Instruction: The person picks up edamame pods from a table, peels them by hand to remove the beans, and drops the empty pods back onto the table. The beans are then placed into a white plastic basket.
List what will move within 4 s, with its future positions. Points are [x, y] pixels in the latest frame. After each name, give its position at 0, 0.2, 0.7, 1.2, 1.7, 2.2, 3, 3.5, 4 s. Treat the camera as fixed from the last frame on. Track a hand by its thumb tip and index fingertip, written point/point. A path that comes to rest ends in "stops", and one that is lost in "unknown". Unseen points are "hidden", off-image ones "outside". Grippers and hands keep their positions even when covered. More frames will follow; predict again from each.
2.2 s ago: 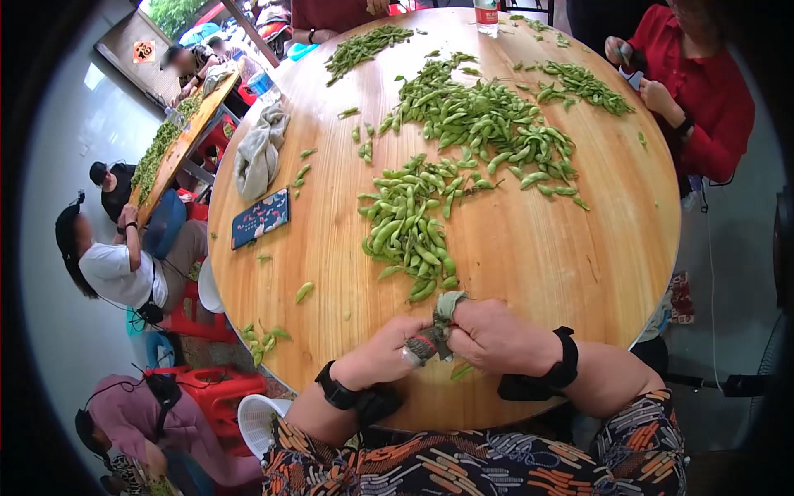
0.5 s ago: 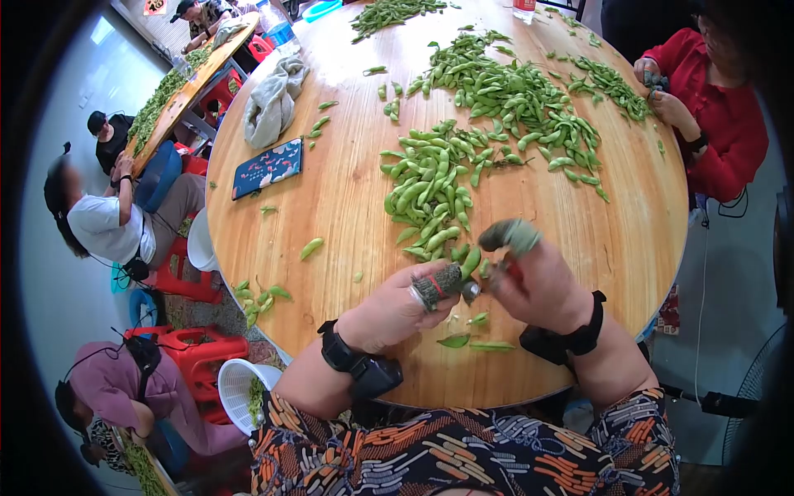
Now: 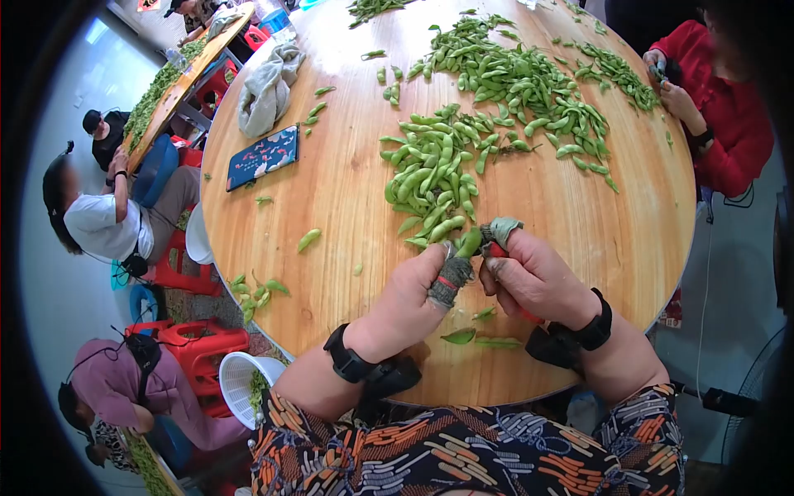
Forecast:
small red-handled knife: [509, 278] [508, 275] [530, 304] [515, 292] [502, 282] [506, 274] [512, 261] [493, 264] hidden
green edamame pod: [469, 243] [472, 252] [488, 269] [474, 275] [461, 280] [461, 313] [469, 321] stops
left hand: [456, 277]/[457, 263] [456, 288]/[453, 275] [477, 304]/[485, 302] [478, 304]/[479, 303] [478, 294]/[491, 278] [425, 262]/[442, 247] [474, 285]/[484, 274] [459, 282]/[457, 267] [464, 293]/[472, 272]
right hand: [494, 261]/[483, 264] [496, 263]/[481, 263] [509, 278]/[489, 276] [489, 292]/[490, 286] [492, 292]/[487, 268] [490, 333]/[484, 311] [483, 267]/[482, 255] [487, 269]/[481, 266] [484, 278]/[474, 255]

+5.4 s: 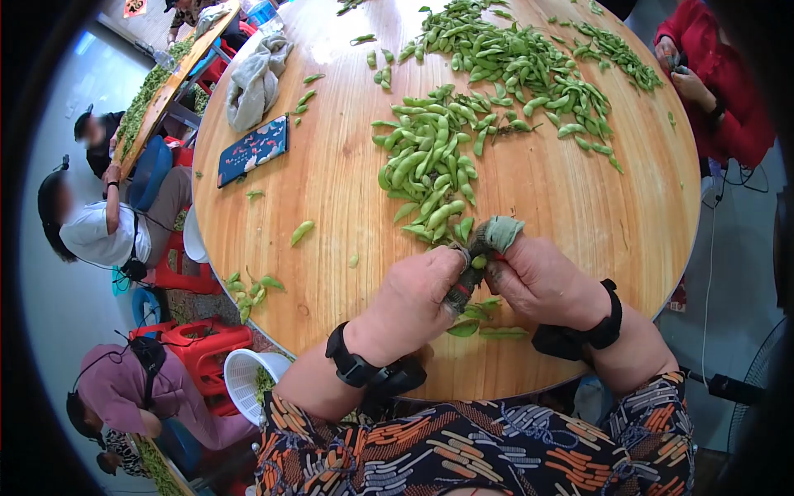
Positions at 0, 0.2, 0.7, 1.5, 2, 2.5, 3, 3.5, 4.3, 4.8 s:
green edamame pod: [479, 262] [481, 263] [483, 249] [482, 268] [482, 264] [483, 259] [478, 274] [474, 289] [475, 287] [471, 315]
left hand: [466, 277]/[460, 269] [477, 286]/[485, 269] [474, 284]/[467, 277] [480, 290]/[486, 281] [480, 300]/[486, 288] [482, 293]/[487, 275] [458, 293]/[462, 289] [464, 306]/[464, 308] [486, 303]/[489, 289] [398, 211]/[425, 211]
right hand: [493, 264]/[479, 255] [491, 271]/[474, 254] [503, 251]/[490, 234] [497, 273]/[493, 267] [501, 285]/[501, 273] [496, 265]/[500, 252] [498, 278]/[503, 269] [501, 295]/[509, 306] [492, 300]/[497, 287] [508, 317]/[510, 308]

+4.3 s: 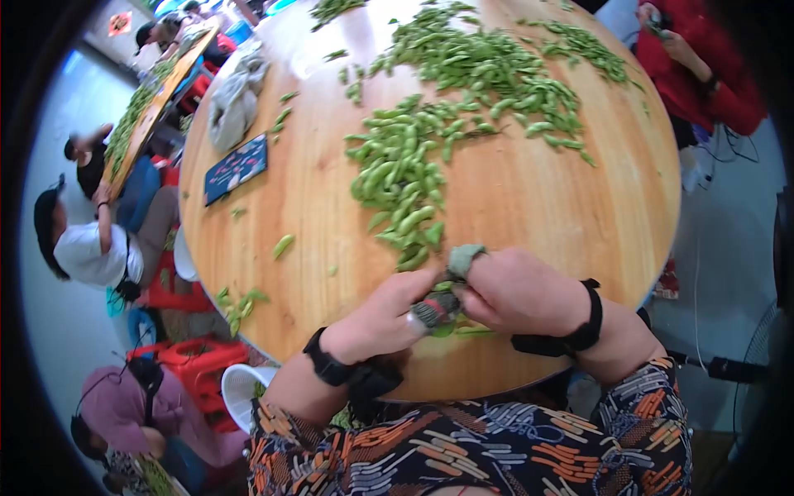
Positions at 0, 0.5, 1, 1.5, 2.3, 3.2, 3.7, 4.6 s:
small red-handled knife: hidden hidden hidden [487, 216] hidden [471, 246] [470, 246] hidden
green edamame pod: [444, 288] [444, 316] hidden hidden hidden hidden hidden hidden
green edamame pod: hidden hidden [441, 229] [458, 219] [448, 238] [434, 226] [442, 240] [459, 238]
left hand: [455, 303]/[460, 289] [366, 220]/[391, 218] [380, 230]/[398, 218] [394, 238]/[411, 234] [437, 259]/[443, 239] [422, 250]/[436, 239] [432, 264]/[435, 253] [438, 262]/[435, 264]
right hand: [462, 299]/[467, 287] [481, 316]/[482, 307] [448, 239]/[458, 228] [467, 224]/[472, 221] [463, 239]/[459, 231] [459, 249]/[447, 228] [468, 255]/[454, 246] [471, 244]/[453, 236]

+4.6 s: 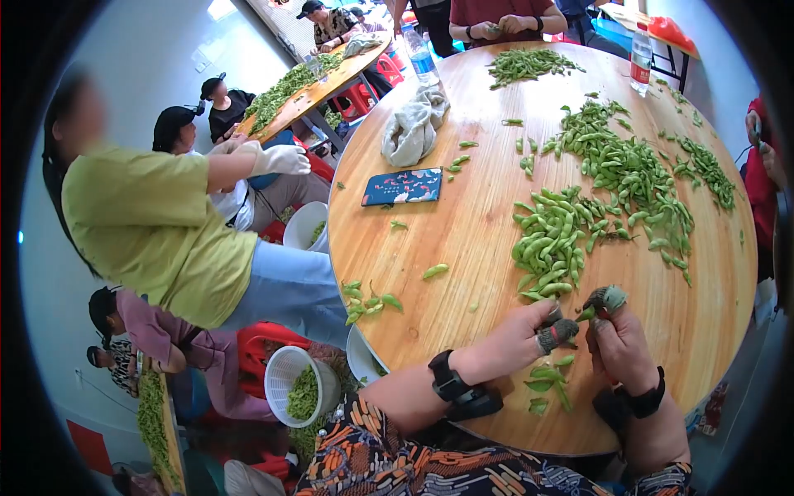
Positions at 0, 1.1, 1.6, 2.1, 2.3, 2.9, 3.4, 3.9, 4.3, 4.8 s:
small red-handled knife: hidden hidden hidden [594, 337] [591, 334] [583, 325] hidden hidden hidden hidden
green edamame pod: [584, 315] [561, 337] [546, 370] hidden hidden hidden hidden hidden hidden hidden
green edamame pod: hidden hidden [553, 319] [566, 318] [572, 317] [570, 318] [579, 327] [571, 344] [564, 356] [540, 360]
left hand: [570, 327]/[564, 329] [563, 342]/[567, 341] [534, 283]/[551, 295] [562, 334]/[565, 329] [562, 330]/[569, 324] [556, 335]/[556, 333] [563, 336]/[565, 343] [573, 359]/[571, 357] [546, 317]/[559, 320] [527, 278]/[540, 290]
right hand: [594, 322]/[585, 311] [576, 339]/[580, 332] [568, 345]/[573, 337] [575, 314]/[575, 313] [587, 313]/[581, 308] [584, 329]/[577, 324] [581, 341]/[571, 321] [575, 351]/[569, 339] [584, 347]/[580, 341] [580, 292]/[581, 275]

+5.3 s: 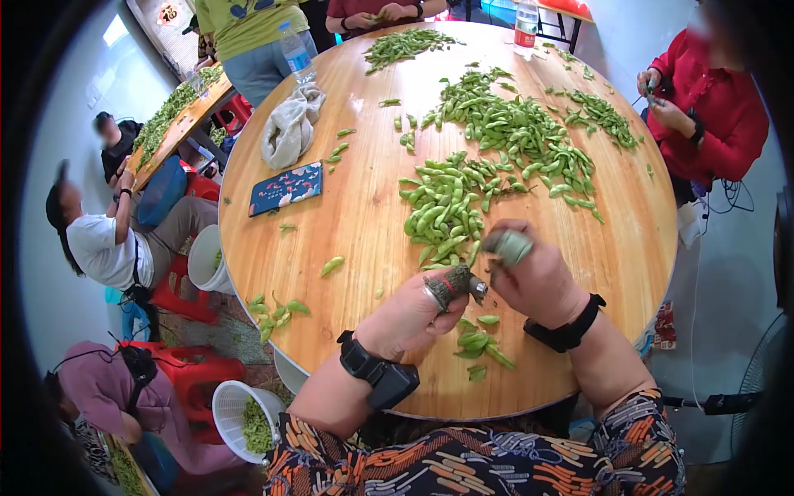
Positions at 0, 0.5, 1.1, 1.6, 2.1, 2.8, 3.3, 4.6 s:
small red-handled knife: hidden [522, 298] [521, 303] [543, 303] [528, 296] [508, 286] [518, 291] [541, 319]
green edamame pod: [473, 254] [482, 271] [486, 285] [503, 280] [497, 291] [488, 307] [477, 292] [502, 299]
left hand: [459, 279]/[475, 286] [475, 300]/[467, 297] [477, 311]/[468, 302] [484, 312]/[476, 315] [491, 315]/[497, 315] [474, 316]/[481, 309] [476, 318]/[481, 298] [490, 308]/[502, 316]
right hand: [496, 262]/[489, 249] [503, 273]/[492, 279] [503, 283]/[491, 289] [514, 277]/[503, 282] [495, 306]/[496, 298] [498, 296]/[488, 291] [495, 291]/[490, 291] [519, 284]/[504, 291]

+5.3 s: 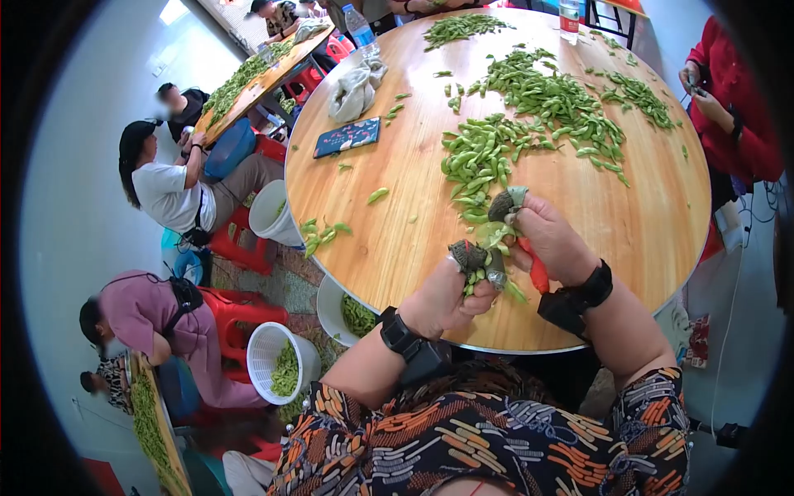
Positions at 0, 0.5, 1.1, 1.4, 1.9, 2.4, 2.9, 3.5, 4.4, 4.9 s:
small red-handled knife: [532, 258] [524, 255] [521, 253] [517, 255] [506, 241] hidden hidden hidden hidden hidden
green edamame pod: [495, 237] [487, 224] [481, 221] [474, 237] [473, 253] hidden hidden hidden hidden hidden
green edamame pod: hidden hidden hidden hidden hidden [491, 257] [484, 235] hidden hidden [485, 244]
green edamame pod: hidden hidden hidden hidden [474, 217] [474, 217] [474, 217] hidden hidden [461, 226]
handful of shelled green beans: [474, 281] [381, 351] hidden hidden hidden hidden hidden hidden hidden hidden
left hand: [480, 246]/[497, 263] [383, 328]/[401, 343] [442, 325]/[451, 312] [438, 336]/[445, 314] [437, 308]/[444, 283] [481, 268]/[486, 269] [476, 239]/[484, 243] [485, 251]/[491, 248] [490, 255]/[505, 233] [448, 238]/[461, 212]
right hand: [511, 218]/[496, 218] [504, 211]/[493, 213] [498, 218]/[489, 214] [490, 220]/[486, 220] [496, 249]/[483, 238] [503, 249]/[493, 237] [493, 236]/[495, 226] [504, 243]/[505, 238] [505, 237]/[495, 231] [519, 238]/[524, 229]

